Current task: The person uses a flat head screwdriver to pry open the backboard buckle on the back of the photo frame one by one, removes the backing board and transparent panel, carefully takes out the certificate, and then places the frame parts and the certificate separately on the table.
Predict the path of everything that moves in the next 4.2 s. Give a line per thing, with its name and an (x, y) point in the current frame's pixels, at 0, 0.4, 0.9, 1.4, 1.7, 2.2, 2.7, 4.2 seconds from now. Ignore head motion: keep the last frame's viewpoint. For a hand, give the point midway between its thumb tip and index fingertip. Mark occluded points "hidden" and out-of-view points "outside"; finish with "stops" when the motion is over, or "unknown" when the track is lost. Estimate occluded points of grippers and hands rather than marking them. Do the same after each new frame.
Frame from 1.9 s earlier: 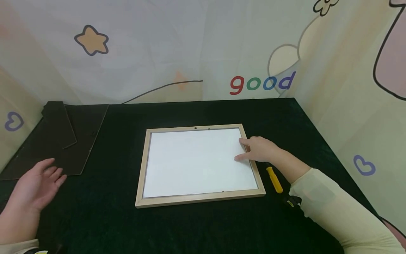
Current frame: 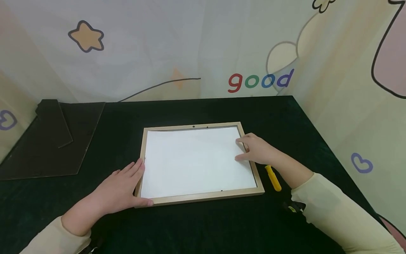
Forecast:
red-bordered certificate with white back: (195, 162) (196, 159) (204, 153) (212, 149) (220, 146) (239, 131) (257, 118) (296, 110)
right hand: (236, 147) (242, 141) (248, 147) (256, 150) (262, 152) (279, 146) (298, 139) (329, 120)

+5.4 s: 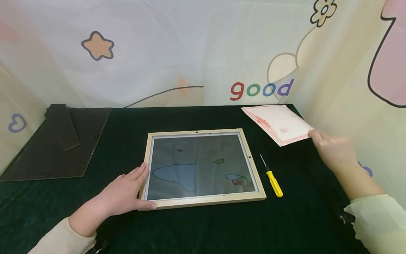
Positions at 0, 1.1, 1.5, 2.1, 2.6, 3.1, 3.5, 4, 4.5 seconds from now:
red-bordered certificate with white back: (279, 123) (280, 132) stops
right hand: (309, 132) (290, 161) (284, 160) (248, 167) (251, 169) (252, 171) stops

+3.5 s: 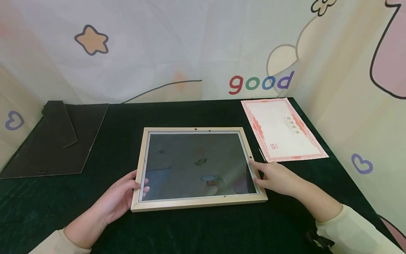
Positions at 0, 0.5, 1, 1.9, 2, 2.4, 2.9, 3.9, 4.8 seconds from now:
transparent panel: (198, 165) (197, 164) (198, 165) (198, 165) (198, 165) (198, 165) (196, 164) (189, 152) (194, 138)
left hand: (149, 173) (146, 168) (153, 174) (154, 175) (154, 174) (152, 175) (150, 176) (141, 166) (152, 151)
right hand: (249, 169) (250, 169) (250, 169) (250, 170) (249, 170) (249, 171) (248, 171) (243, 162) (242, 146)

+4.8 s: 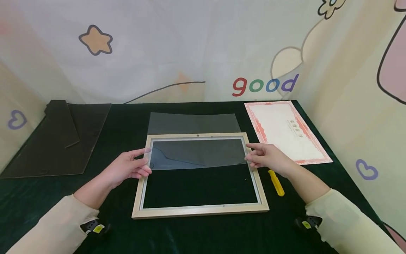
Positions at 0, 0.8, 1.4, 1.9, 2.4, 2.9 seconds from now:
wooden photo frame: (199, 173) (199, 173) (199, 173) (199, 173) (200, 177) (201, 184)
transparent panel: (196, 140) (196, 127) (194, 123) stops
left hand: (154, 152) (156, 139) (156, 132) (157, 129) (159, 131) (160, 133)
right hand: (245, 149) (242, 136) (237, 130) (235, 127) (236, 130) (237, 133)

